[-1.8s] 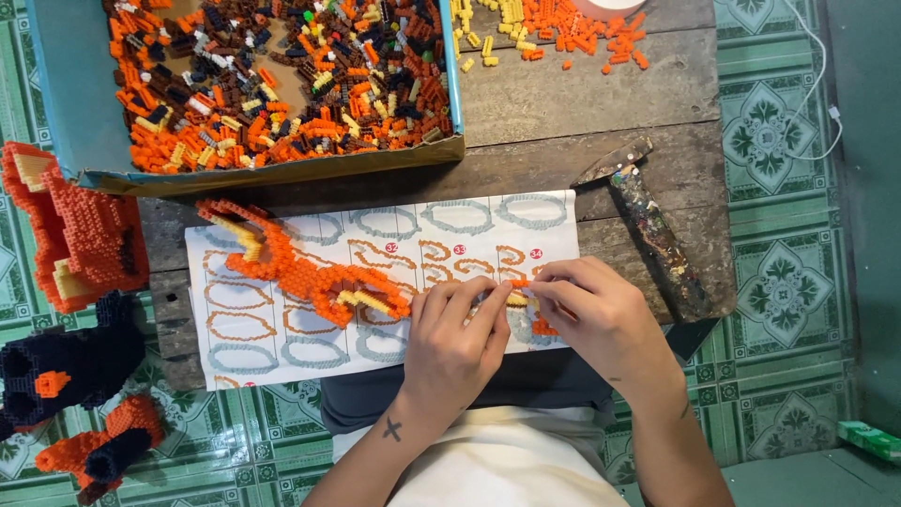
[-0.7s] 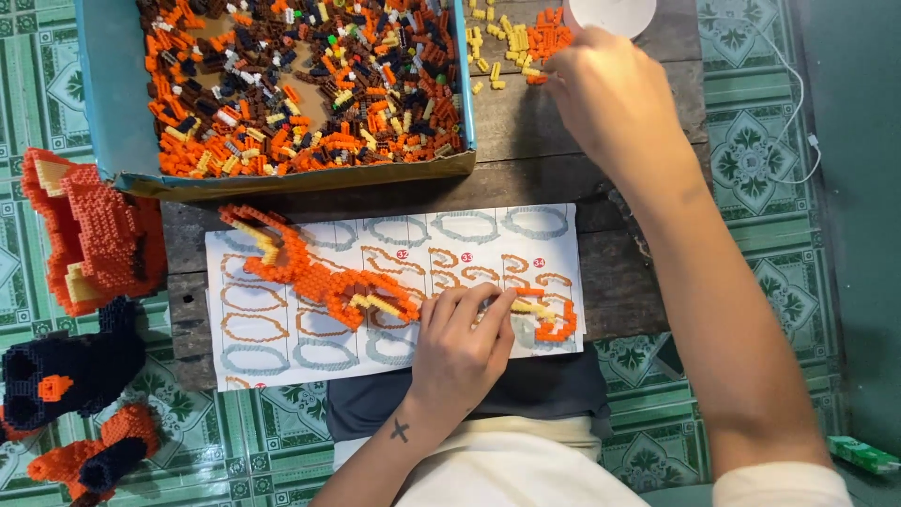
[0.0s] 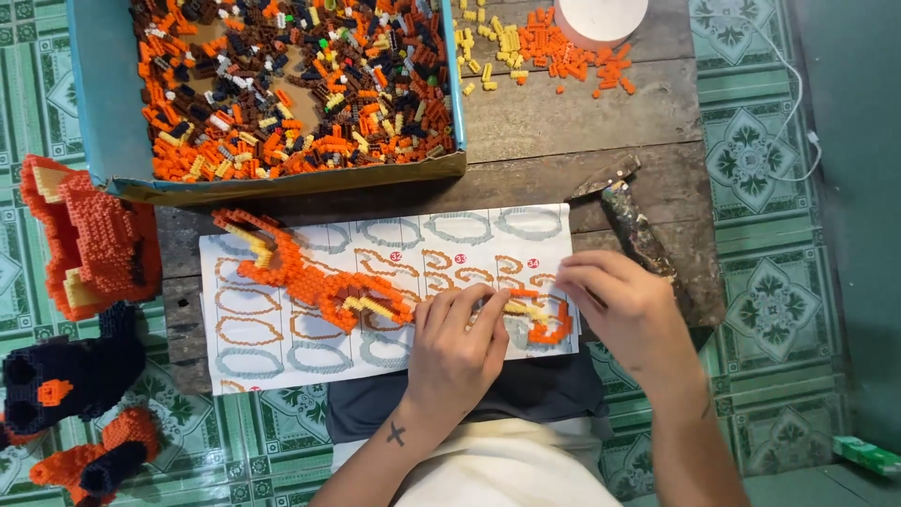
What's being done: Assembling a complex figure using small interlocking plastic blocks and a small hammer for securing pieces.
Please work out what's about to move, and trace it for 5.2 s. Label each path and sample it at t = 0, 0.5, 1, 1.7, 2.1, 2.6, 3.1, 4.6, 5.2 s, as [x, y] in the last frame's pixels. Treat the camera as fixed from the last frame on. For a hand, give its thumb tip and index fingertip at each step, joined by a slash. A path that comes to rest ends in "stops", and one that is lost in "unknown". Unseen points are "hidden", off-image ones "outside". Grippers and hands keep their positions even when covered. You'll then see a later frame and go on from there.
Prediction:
left hand: [494, 313]/[506, 292] [495, 319]/[513, 292] [497, 317]/[515, 292] [496, 317]/[514, 291] [494, 318]/[512, 292] [497, 321]/[513, 292] [498, 321]/[515, 293] [535, 331]/[526, 292] [533, 328]/[524, 294]
right hand: [561, 285]/[563, 277] [574, 289]/[569, 281] [547, 303]/[546, 300] [550, 301]/[545, 298] [581, 287]/[573, 278] [585, 303]/[582, 286] [581, 71]/[580, 67] [559, 315]/[556, 302] [555, 308]/[550, 302]

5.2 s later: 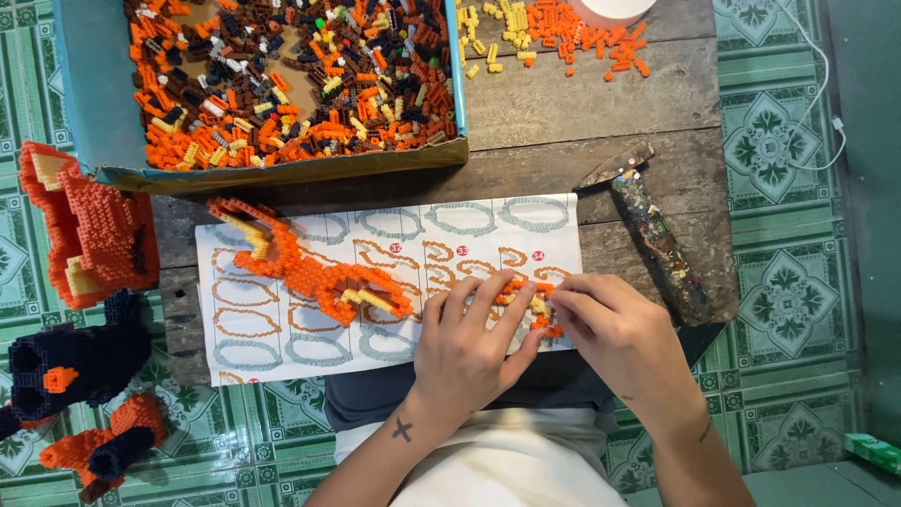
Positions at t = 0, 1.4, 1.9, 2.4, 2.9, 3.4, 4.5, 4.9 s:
small orange and yellow block loop: [536, 306] [534, 305] [539, 306] [544, 312] [555, 308] [555, 313] [535, 342] [535, 342]
tiny orange brick: [569, 72] [569, 72] [569, 72] [569, 72] [565, 76] [591, 262] hidden hidden
left hand: [537, 325]/[529, 289] [539, 329]/[533, 285] [535, 328]/[532, 283] [531, 333]/[533, 308] [545, 307]/[553, 292] [519, 293]/[542, 286] [543, 332]/[550, 309] [543, 332]/[554, 310]
right hand: [561, 304]/[556, 297] [554, 306]/[553, 298] [591, 311]/[573, 294] [606, 286]/[599, 265] [589, 89]/[578, 82] [592, 262]/[597, 256] [556, 330]/[562, 328] [554, 329]/[561, 327]

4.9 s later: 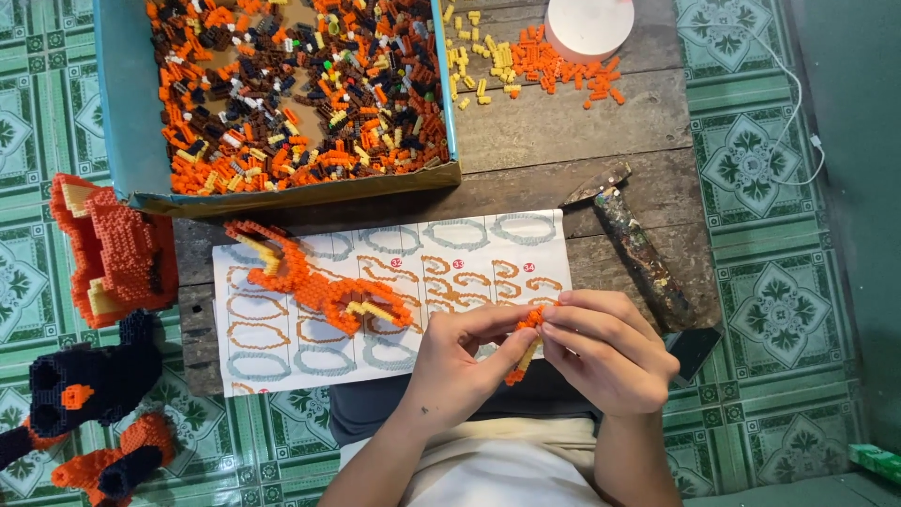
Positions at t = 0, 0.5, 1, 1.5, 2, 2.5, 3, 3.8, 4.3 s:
small orange and yellow block loop: [525, 342] [533, 325] [543, 324] [553, 323] [549, 322] [546, 319] [544, 322] [519, 316] [517, 316]
left hand: [532, 334]/[543, 314] [535, 337]/[543, 318] [540, 338]/[541, 322] [540, 338]/[539, 319] [536, 332]/[540, 314] [533, 328]/[536, 310] [532, 327]/[541, 309] [530, 316]/[534, 298] [528, 313]/[527, 300]
right hand: [541, 328]/[547, 328] [543, 331]/[551, 332] [548, 330]/[556, 330] [548, 336]/[555, 312] [552, 335]/[559, 310] [547, 329]/[558, 307] [549, 326]/[557, 308] [544, 307]/[545, 295] [541, 306]/[539, 297]

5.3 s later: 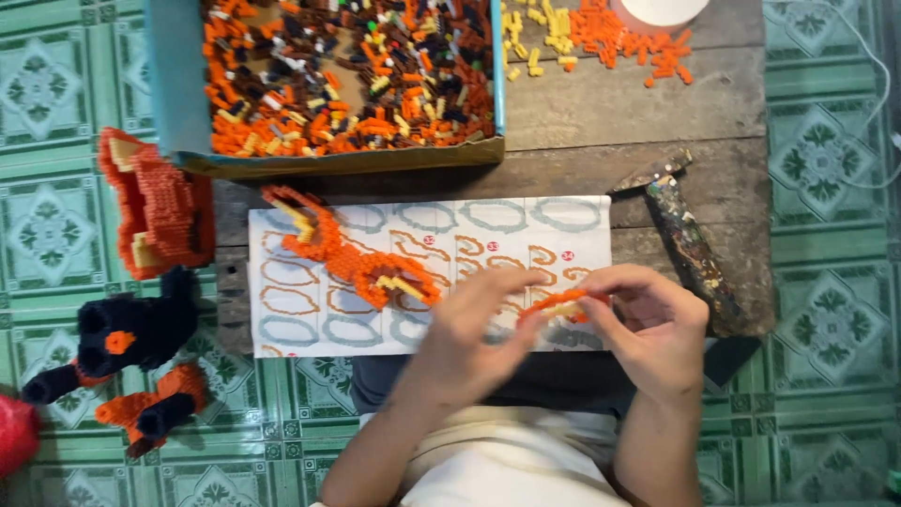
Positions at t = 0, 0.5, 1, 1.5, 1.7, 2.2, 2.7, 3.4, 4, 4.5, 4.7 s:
small paint-spattered hammer: [686, 239] [686, 239] [686, 239] [686, 239] [686, 239] [686, 239] [686, 239] [574, 312] [543, 306] [549, 312] [544, 323]
large orange block assembly with two ears: [351, 261] [350, 262] [405, 266] [499, 286] [497, 285] [498, 282] [498, 289] [534, 272] stops
small orange and yellow block loop: [560, 301] [551, 276] [583, 259] [504, 264] [442, 270] [437, 268] [437, 277] [477, 271] [473, 272] [479, 270] [479, 268]
left hand: [540, 312]/[549, 281] [307, 282]/[340, 221] [380, 300]/[377, 252] [445, 313]/[423, 223] [435, 319]/[412, 234] [417, 276]/[420, 251] [417, 288]/[417, 248] [485, 300]/[466, 240] [491, 309]/[465, 242] [480, 301]/[467, 241] [475, 301]/[467, 240]
right hand: [581, 300]/[588, 285] [568, 301]/[573, 255] [592, 298]/[618, 245] [521, 309]/[528, 280] [465, 309]/[469, 284] [458, 306]/[456, 272] [671, 270]/[720, 215] [596, 359]/[582, 298] [575, 359]/[558, 300] [578, 371]/[565, 310] [574, 378]/[559, 322]

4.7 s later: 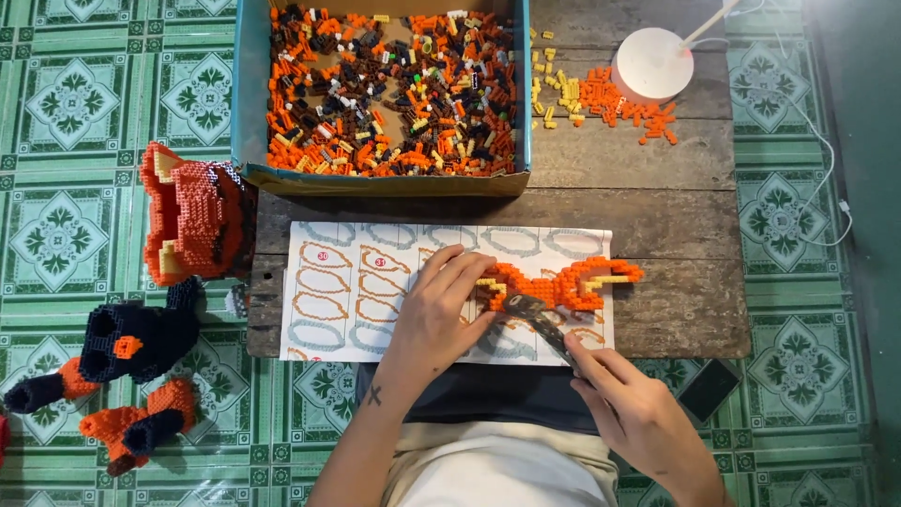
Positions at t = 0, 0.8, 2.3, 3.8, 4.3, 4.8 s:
small paint-spattered hammer: [555, 335] [542, 333] [541, 331] [535, 299] [520, 296] [505, 293]
small orange and yellow block loop: [498, 284] [497, 282] [493, 279] [484, 277] stops
left hand: [491, 315]/[490, 258] [499, 309]/[488, 257] [508, 316]/[481, 249] [466, 287]/[468, 255] [466, 289]/[467, 254] [457, 285]/[455, 255]
right hand: [580, 387]/[569, 333] [567, 384]/[555, 330] [571, 387]/[562, 337] [558, 354]/[549, 299] [545, 349]/[532, 297] [531, 343]/[517, 298]

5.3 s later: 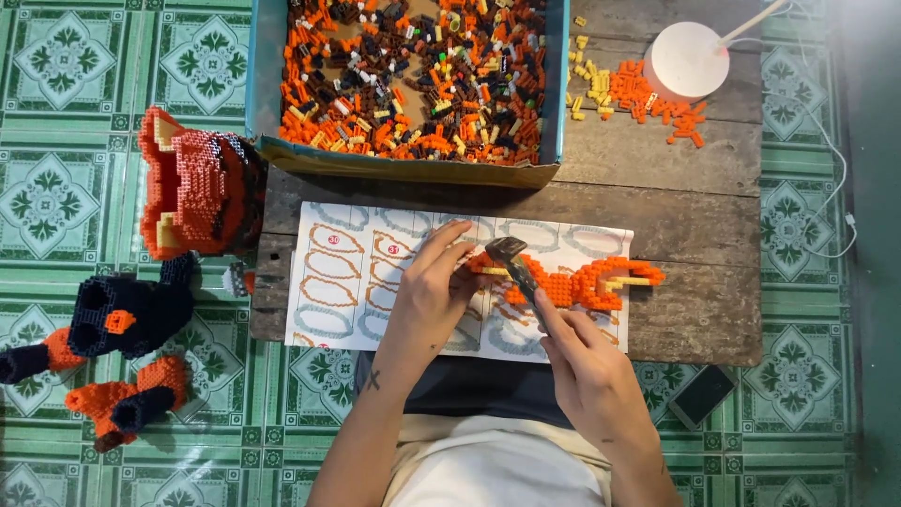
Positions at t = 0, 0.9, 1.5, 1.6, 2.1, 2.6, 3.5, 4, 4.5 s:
small paint-spattered hammer: [529, 289] [521, 310] [541, 308] [534, 315] [601, 310] [595, 317] [616, 331] [591, 330] [589, 321]
right hand: [550, 341]/[541, 292] [543, 363]/[534, 317] [562, 361]/[552, 314] [557, 369]/[549, 325] [614, 365]/[623, 312] [610, 369]/[614, 320] [629, 381]/[634, 335] [609, 380]/[606, 337] [611, 379]/[611, 324]

